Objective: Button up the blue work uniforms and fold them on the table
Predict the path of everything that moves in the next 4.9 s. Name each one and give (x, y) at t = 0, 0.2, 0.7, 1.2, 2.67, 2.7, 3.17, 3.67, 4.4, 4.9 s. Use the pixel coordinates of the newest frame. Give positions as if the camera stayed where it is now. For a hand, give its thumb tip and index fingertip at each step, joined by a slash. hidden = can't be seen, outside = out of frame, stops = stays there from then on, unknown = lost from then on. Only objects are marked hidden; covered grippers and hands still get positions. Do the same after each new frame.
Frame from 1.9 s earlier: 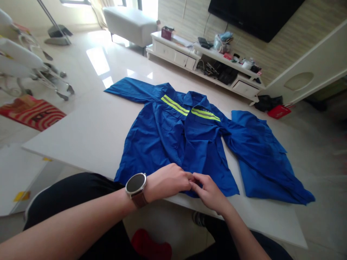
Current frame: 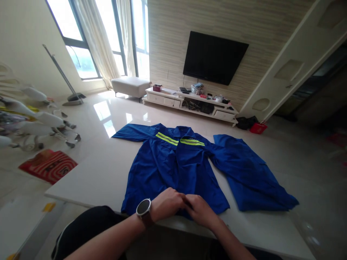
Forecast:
left hand: (180, 208)/(180, 212) (179, 205)/(179, 211) (179, 203)/(180, 210) (177, 200)/(181, 206) (178, 199)/(182, 203) (178, 199)/(182, 203) (176, 199)/(180, 204) (178, 200)/(178, 206) unknown
right hand: (184, 204)/(183, 208) (183, 204)/(182, 207) (184, 203)/(183, 205) (189, 200)/(189, 203) (187, 195)/(188, 197) (187, 195)/(188, 197) (192, 193)/(193, 196) (194, 194)/(195, 198) (200, 203)/(200, 205) unknown

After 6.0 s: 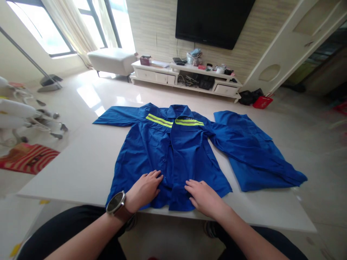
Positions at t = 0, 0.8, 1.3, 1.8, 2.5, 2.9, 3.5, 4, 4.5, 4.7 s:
blue work jacket with yellow reflective stripes: (171, 149) (173, 156) stops
left hand: (158, 189)/(165, 178) (162, 198)/(167, 197) (168, 185)/(171, 188) (172, 173)/(173, 169) (171, 181)/(176, 184) (177, 175)/(175, 179) (177, 178)/(179, 176) (174, 183)/(174, 172) (174, 181)/(174, 180) (174, 180)/(174, 179)
right hand: (191, 198)/(185, 192) (180, 197)/(175, 200) (183, 197)/(180, 200) (186, 178)/(180, 176) (183, 178)/(186, 175) (177, 185)/(182, 180) (183, 181)/(180, 177) (181, 178)/(184, 175) (184, 175)/(185, 173) (185, 175)/(186, 173)

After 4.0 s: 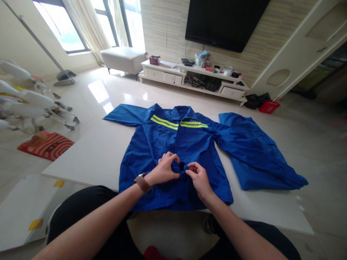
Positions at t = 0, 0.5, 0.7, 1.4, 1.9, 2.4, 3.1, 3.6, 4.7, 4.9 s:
left hand: (179, 175)/(179, 165) (178, 174)/(179, 172) (178, 172)/(178, 171) (176, 174)/(179, 173) (178, 175)/(179, 172) (176, 174)/(179, 169) (174, 174)/(179, 168) (183, 171)/(178, 174) (183, 172)/(181, 173) (185, 169)/(182, 174)
right hand: (185, 170)/(187, 168) (188, 168)/(189, 167) (189, 168)/(189, 167) (184, 173)/(182, 172) (184, 171)/(184, 171) (182, 173)/(180, 172) (181, 174)/(180, 175) (185, 171)/(184, 173) (186, 170)/(185, 174) (186, 171)/(185, 175)

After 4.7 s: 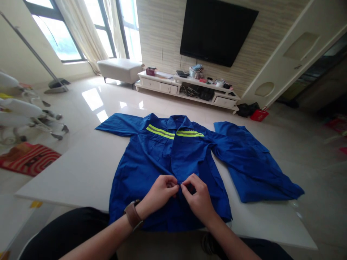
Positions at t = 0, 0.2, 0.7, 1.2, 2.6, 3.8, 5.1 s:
blue work jacket with yellow reflective stripes: (172, 162) (172, 164) (168, 166) (165, 169) (167, 165) (172, 166) (171, 169)
left hand: (181, 187)/(178, 188) (183, 183)/(180, 189) (183, 183)/(180, 187) (179, 182)/(179, 189) (179, 191)/(178, 192) (162, 183)/(164, 180) (165, 188)/(168, 185)
right hand: (183, 185)/(183, 189) (184, 186)/(183, 191) (183, 186)/(182, 190) (181, 186)/(181, 190) (183, 184)/(185, 187) (178, 186)/(177, 183) (179, 193)/(172, 186)

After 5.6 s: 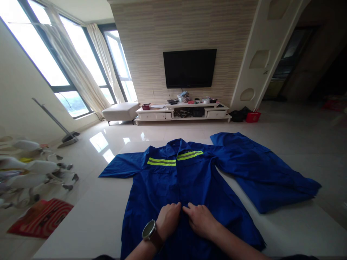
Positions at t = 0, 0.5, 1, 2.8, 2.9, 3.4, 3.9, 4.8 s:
left hand: (178, 214)/(180, 211) (178, 213)/(180, 210) (177, 213)/(181, 212) (183, 212)/(184, 211) (183, 211)/(184, 210) (181, 213)/(185, 213) (178, 211)/(180, 210) (180, 203)/(182, 202)

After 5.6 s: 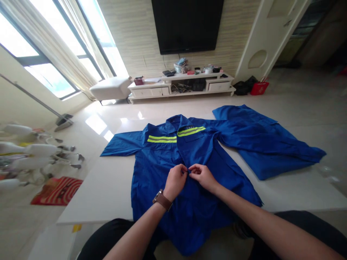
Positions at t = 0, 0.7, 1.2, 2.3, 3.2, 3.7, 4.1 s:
left hand: (184, 173)/(187, 172) (184, 174)/(188, 171) (186, 174)/(190, 172) (192, 171)/(189, 171) stops

